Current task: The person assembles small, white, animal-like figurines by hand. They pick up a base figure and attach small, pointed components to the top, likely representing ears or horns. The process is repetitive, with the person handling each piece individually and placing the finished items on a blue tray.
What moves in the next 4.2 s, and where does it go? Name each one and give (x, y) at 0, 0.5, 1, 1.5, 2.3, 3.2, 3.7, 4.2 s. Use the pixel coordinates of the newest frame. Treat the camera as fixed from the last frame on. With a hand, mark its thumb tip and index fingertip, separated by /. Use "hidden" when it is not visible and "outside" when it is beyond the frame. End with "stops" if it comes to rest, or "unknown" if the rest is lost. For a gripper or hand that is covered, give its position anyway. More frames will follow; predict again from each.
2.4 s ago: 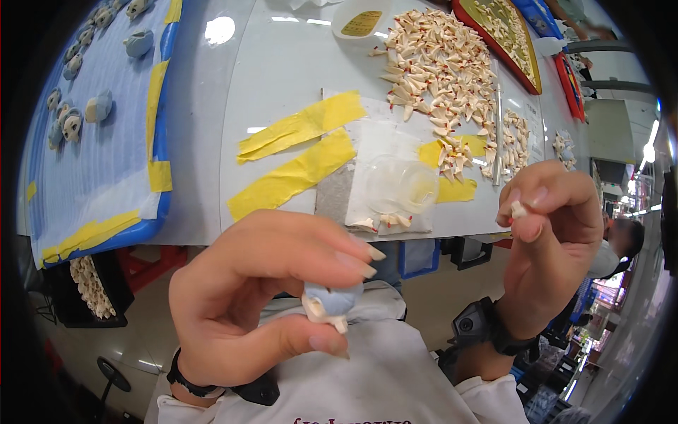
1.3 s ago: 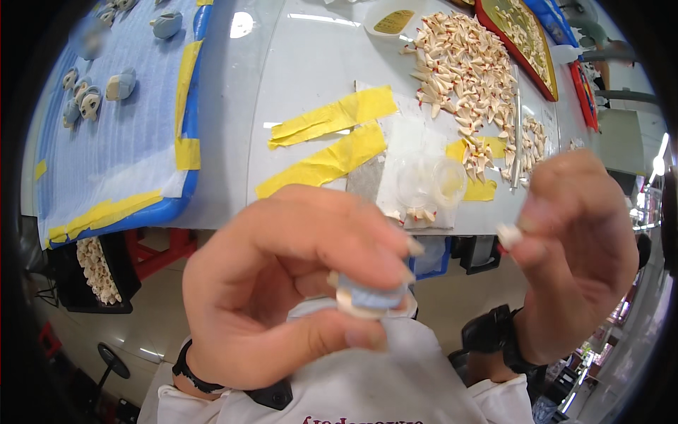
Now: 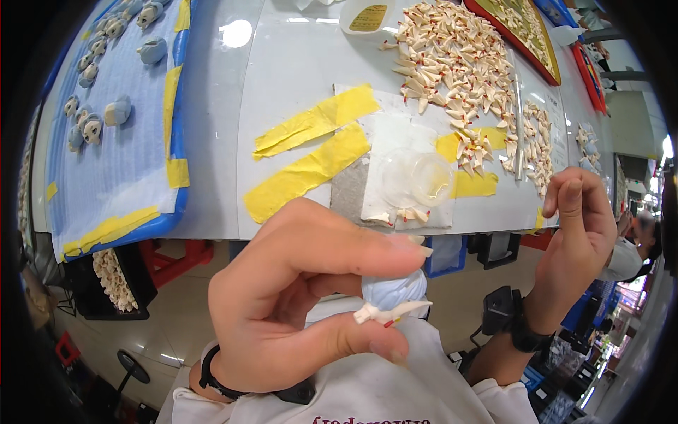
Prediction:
blue-haired figurine head: (392, 295) (378, 277) (337, 268) (337, 277) (324, 275) (348, 300) (371, 306) (316, 266)
pointed cream ear piece: (408, 310) (378, 293) (332, 287) (333, 289) (301, 284) (313, 297) (335, 313) (282, 262)
pointed cream ear piece: hidden hidden hidden (533, 123) (549, 160) (503, 235) (404, 303) (353, 275)
left hand: (419, 350)/(389, 250) (403, 326)/(354, 226) (371, 338)/(315, 215) (375, 337)/(323, 216) (367, 329)/(315, 198) (362, 378)/(320, 273) (395, 356)/(357, 258) (359, 329)/(308, 232)
right hand: (577, 175)/(561, 185) (591, 171)/(571, 196) (523, 139)/(521, 117) (542, 130)/(544, 125) (554, 167)/(567, 153) (481, 265)/(519, 238) (403, 308)/(430, 309) (557, 249)/(571, 221)

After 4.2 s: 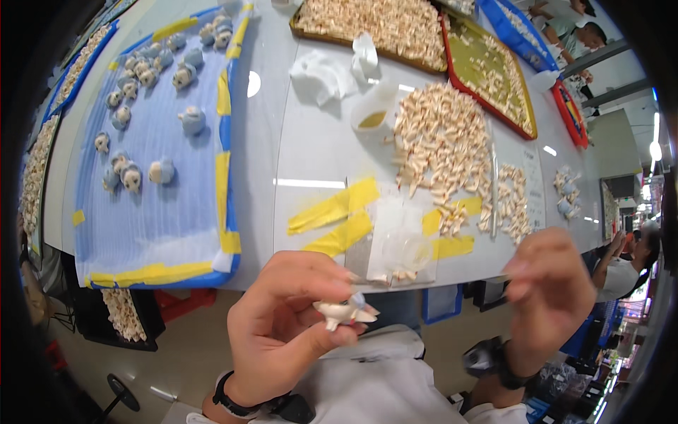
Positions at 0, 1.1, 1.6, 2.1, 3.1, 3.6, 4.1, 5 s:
blue-haired figurine head: (341, 310) (303, 326) (398, 364) (401, 365) (359, 354) (370, 346) (374, 364) (579, 198)
pointed cream ear piece: (320, 307) (290, 310) hidden hidden hidden hidden hidden hidden
pointed cream ear piece: (363, 315) (331, 324) hidden hidden hidden hidden hidden hidden
small white tissue: (364, 58) (475, 44) (405, 377) (404, 377) (506, 124) (451, 43) (368, 63) (368, 63)
left hand: (368, 345)/(334, 289) (318, 367)/(279, 264) (400, 384)/(398, 343) (400, 386)/(396, 349) (372, 380)/(356, 332) (377, 372)/(370, 318) (388, 392)/(356, 321) (457, 394)/(463, 372)
right hand: (501, 291)/(516, 271) (500, 51)/(494, 43) (410, 386)/(411, 391) (413, 389)/(413, 382) (541, 134)/(526, 112) (505, 96)/(490, 45) (423, 54)/(426, 34) (579, 194)/(582, 191)

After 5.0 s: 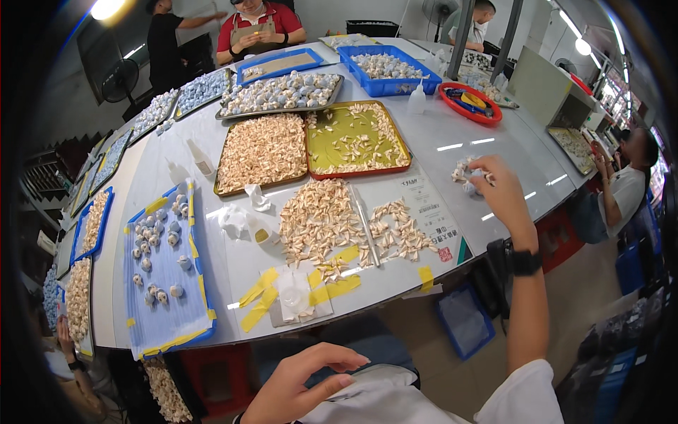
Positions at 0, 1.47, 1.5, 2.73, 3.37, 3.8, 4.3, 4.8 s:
left hand: (353, 380)/(358, 364) (391, 371)/(404, 350) (391, 372)/(405, 351) (421, 409)/(398, 373) (386, 421)/(368, 390) (366, 409)/(356, 385) (374, 403)/(374, 383) (376, 382)/(388, 375)
right hand: (477, 175)/(479, 170) (385, 361)/(382, 369) (385, 361)/(383, 370) (374, 386)/(378, 392) (348, 407)/(364, 408) (338, 401)/(342, 401) (362, 389)/(360, 395) (382, 388)/(381, 380)

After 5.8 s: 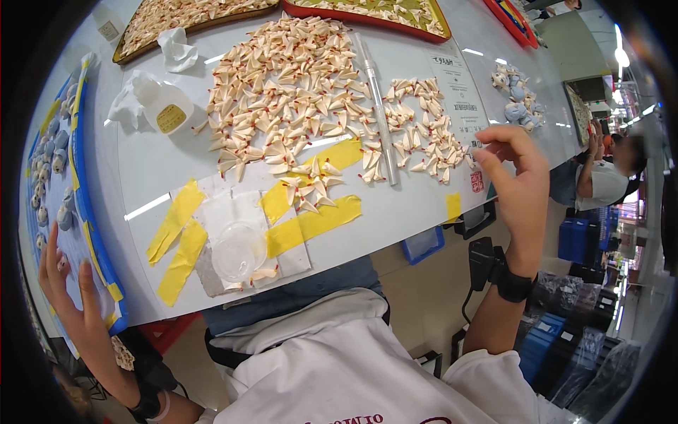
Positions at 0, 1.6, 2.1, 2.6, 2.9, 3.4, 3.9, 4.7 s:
blue-haired figurine head: hidden hidden hidden (74, 250) (78, 306) (138, 330) (144, 330) (196, 365)
pointed cream ear piece: (472, 152) (540, 193) (515, 226) (473, 240) (377, 233) (239, 257) (256, 257) (276, 378)
right hand: (483, 153)/(486, 140) (552, 197)/(543, 167) (536, 231)/(517, 204) (493, 250)/(476, 215) (369, 245)/(401, 207) (249, 256)/(243, 246) (271, 261)/(260, 242) (264, 399)/(306, 360)

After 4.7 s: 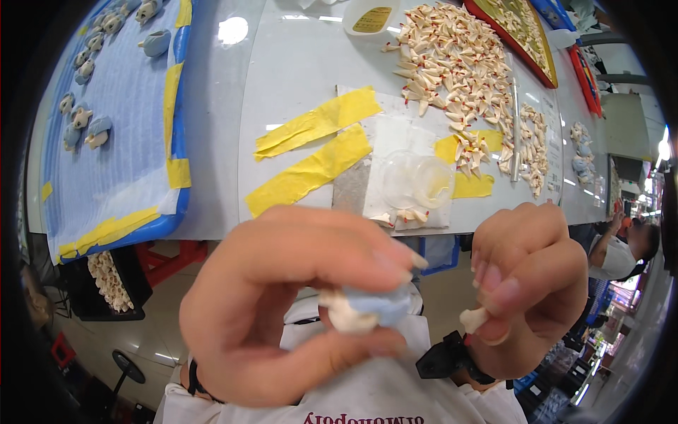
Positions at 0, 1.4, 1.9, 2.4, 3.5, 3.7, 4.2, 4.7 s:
blue-haired figurine head: (366, 307) (389, 303) (385, 303) (374, 309) (367, 301) (372, 307) (375, 321) (268, 315)
pointed cream ear piece: (474, 319) (418, 316) (413, 315) (396, 316) (397, 306) (397, 312) (394, 325) (244, 344)
left hand: (384, 347)/(363, 286) (398, 358)/(385, 269) (390, 346)/(384, 269) (381, 336)/(373, 275) (393, 361)/(371, 253) (392, 364)/(377, 264) (388, 361)/(380, 285) (336, 385)/(241, 286)
right hand: (469, 345)/(508, 295) (430, 307)/(449, 300) (432, 307)/(442, 296) (422, 309)/(424, 300) (412, 298)/(437, 293) (412, 291)/(428, 304) (420, 298)/(424, 314) (545, 132)/(549, 112)

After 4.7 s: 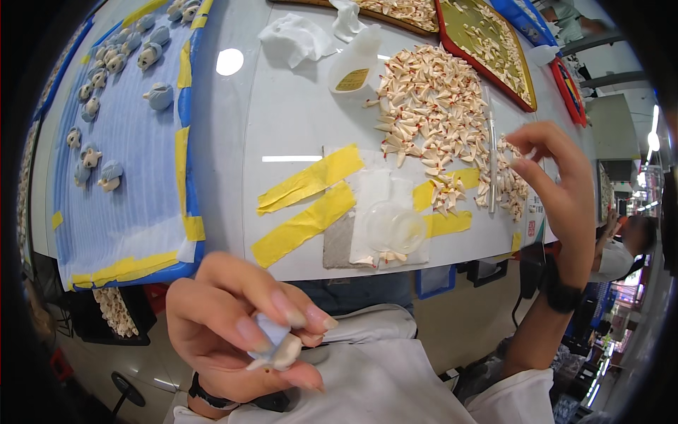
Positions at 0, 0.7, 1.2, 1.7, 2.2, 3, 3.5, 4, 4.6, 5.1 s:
blue-haired figurine head: (275, 342) (307, 320) (320, 338) (337, 316) (334, 307) (361, 323) (352, 329) (582, 196) hidden hidden
blue-haired figurine head: (111, 176) (111, 176) (111, 176) (111, 176) (111, 176) (111, 176) (111, 176) (111, 176) (90, 181) (127, 203)
pointed cream ear piece: (257, 365) (279, 318) (289, 318) (299, 318) (309, 318) (333, 326) hidden hidden hidden hidden
pointed cream ear piece: hidden (491, 119) (517, 212) (473, 239) (424, 232) (386, 325) (374, 322) (592, 203) hidden hidden
left hand: (331, 397)/(255, 322) (352, 365)/(293, 300) (348, 370)/(314, 316) (346, 372)/(327, 332) (358, 347)/(324, 261) (363, 354)/(340, 287) (360, 337)/(343, 302) (157, 248)/(125, 198) (87, 185)/(83, 151) (125, 220)/(117, 184)
right hand: (519, 164)/(523, 144) (502, 121)/(503, 116) (526, 215)/(537, 206) (469, 244)/(489, 229) (452, 231)/(449, 229) (392, 317)/(401, 323) (385, 344)/(410, 308) (577, 203)/(578, 185) (546, 219)/(547, 204) (539, 216)/(543, 214)

